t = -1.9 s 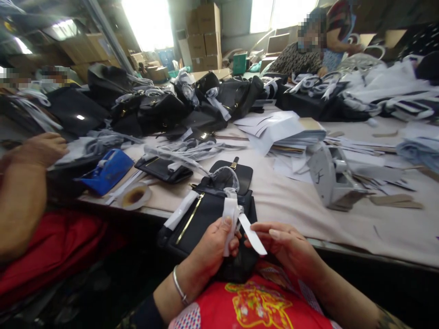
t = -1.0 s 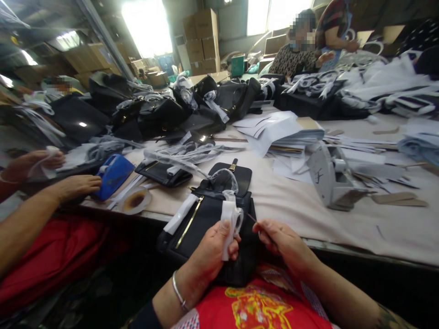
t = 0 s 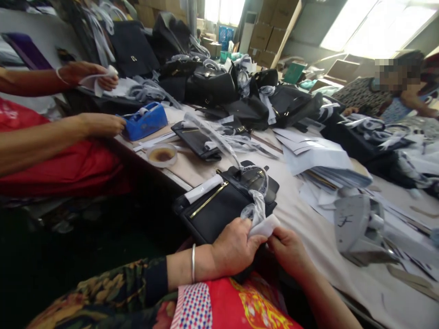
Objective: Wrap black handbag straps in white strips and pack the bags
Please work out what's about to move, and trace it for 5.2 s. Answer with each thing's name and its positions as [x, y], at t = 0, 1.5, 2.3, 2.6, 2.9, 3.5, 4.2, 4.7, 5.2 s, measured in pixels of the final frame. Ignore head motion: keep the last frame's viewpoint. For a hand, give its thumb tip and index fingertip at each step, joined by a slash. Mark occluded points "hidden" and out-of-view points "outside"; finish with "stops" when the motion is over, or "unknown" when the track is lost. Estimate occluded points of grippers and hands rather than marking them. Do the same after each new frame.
white paper wrap: [265, 228] [261, 223] [250, 233] [249, 234] [249, 230] [250, 227] [246, 229] stops
left hand: [265, 236]/[258, 239] [264, 224]/[254, 240] [262, 241]/[253, 247] [262, 245]/[256, 241] [263, 239]/[256, 243] [260, 231]/[249, 242] [260, 235]/[255, 241] [259, 236]/[252, 240] [256, 234]/[249, 244]
right hand: [263, 234]/[263, 244] [281, 242]/[266, 227] [257, 239]/[262, 242] [255, 233]/[261, 242] [255, 230]/[259, 241] [259, 236]/[251, 222] [251, 226]/[254, 234] [253, 225]/[255, 235] [254, 231]/[256, 238]

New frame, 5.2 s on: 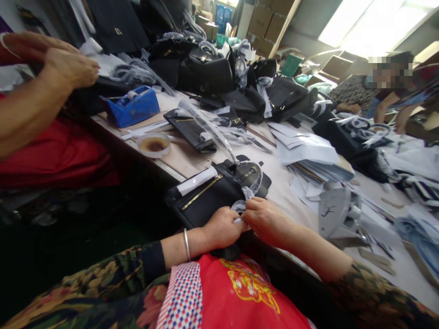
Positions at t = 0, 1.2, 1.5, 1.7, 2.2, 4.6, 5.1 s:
white paper wrap: [239, 219] [242, 222] [247, 219] [247, 219] [246, 218] [249, 212] [248, 212]
left hand: [250, 225]/[242, 234] [249, 220]/[240, 229] [249, 219]/[242, 228] [249, 220]/[242, 229] [250, 222]/[242, 231] [255, 214]/[243, 217] [251, 213]/[240, 213]
right hand: [247, 221]/[249, 228] [252, 226]/[246, 223] [257, 224]/[253, 218] [257, 224]/[250, 218] [253, 226]/[244, 221] [380, 230]/[373, 235] [367, 236]/[365, 239]

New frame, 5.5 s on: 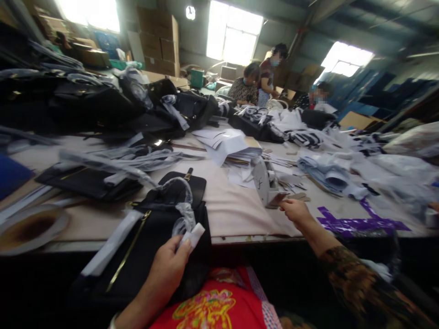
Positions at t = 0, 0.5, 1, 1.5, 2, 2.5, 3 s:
black handbag with gold zipper: [145, 246] [118, 263] [93, 278] [102, 272] [124, 259] [132, 257] [134, 261]
white paper wrap: [188, 243] [175, 254] [172, 256] [175, 255] [181, 251] [184, 246] [182, 246]
right hand: [277, 203]/[281, 208] [188, 246]/[196, 257] [184, 245]/[198, 251] [187, 251]/[201, 258] [187, 251]/[201, 254] [190, 242]/[201, 253] [192, 241]/[194, 249]

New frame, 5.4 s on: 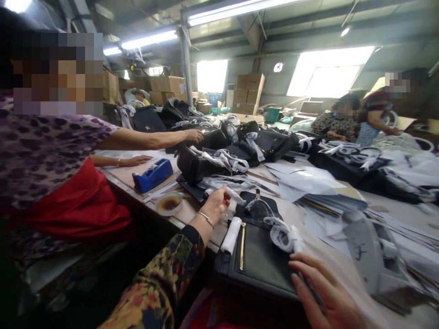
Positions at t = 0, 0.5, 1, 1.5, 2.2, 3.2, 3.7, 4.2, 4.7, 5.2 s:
black handbag with gold zipper: [264, 254] [267, 277] stops
long black strap in clear sleeve: [230, 193] [238, 209] [238, 206] [228, 178] [245, 81] [213, 90] [222, 130] [256, 208] [249, 213] [253, 211]
left hand: [229, 184]/[230, 190] [261, 233]/[262, 235] [263, 256]/[261, 247] [226, 147]/[233, 151] [224, 28]/[237, 39] [138, 58]/[157, 41] [204, 129]/[208, 115] [253, 205]/[264, 189] [252, 195]/[259, 203] [259, 203]/[263, 211]

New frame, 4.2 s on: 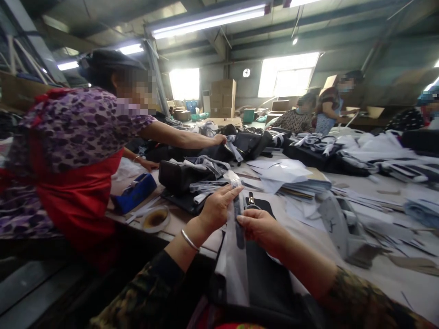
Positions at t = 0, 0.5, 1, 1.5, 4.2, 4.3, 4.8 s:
long black strap in clear sleeve: [237, 206] [232, 212] [236, 209] [232, 208] [250, 215] [249, 215] [229, 205]
left hand: [235, 203]/[241, 187] [233, 195]/[240, 201] [239, 200]/[244, 207] [237, 201]/[242, 207] [244, 210]/[238, 213] [244, 217]/[241, 220] [237, 217]/[239, 218]
right hand: [236, 216]/[240, 226] [235, 226]/[239, 239] [239, 218]/[246, 233] [236, 218]/[239, 231] [254, 228]/[261, 247] [252, 223]/[254, 237] [250, 227]/[246, 240]

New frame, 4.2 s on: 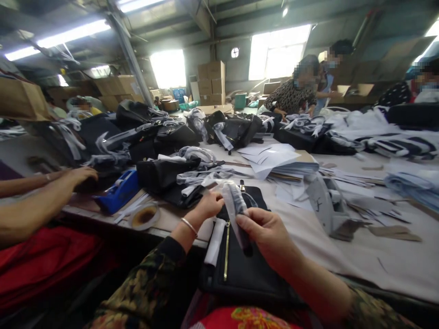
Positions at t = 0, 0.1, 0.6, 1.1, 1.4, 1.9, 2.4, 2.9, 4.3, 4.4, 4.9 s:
long black strap in clear sleeve: [235, 206] [234, 206] [213, 197] [219, 202] [220, 201] [217, 202] [219, 206] [223, 202] [216, 207] [214, 207] [221, 206]
left hand: [230, 201]/[225, 204] [230, 208]/[227, 210] [221, 209]/[223, 210] [221, 224]/[223, 232] [220, 223]/[219, 231] [219, 227]/[221, 234] [225, 240]/[226, 247] [220, 230]/[222, 237] [225, 241]/[228, 245] [216, 233]/[220, 245] [221, 234]/[224, 240]
right hand: [235, 220]/[243, 238] [235, 214]/[239, 227] [235, 217]/[232, 231] [224, 228]/[234, 240] [226, 234]/[228, 242] [228, 224]/[224, 224] [221, 230]/[226, 240] [225, 240]/[224, 247] [220, 230]/[227, 240] [219, 236]/[224, 246] [225, 226]/[230, 241]

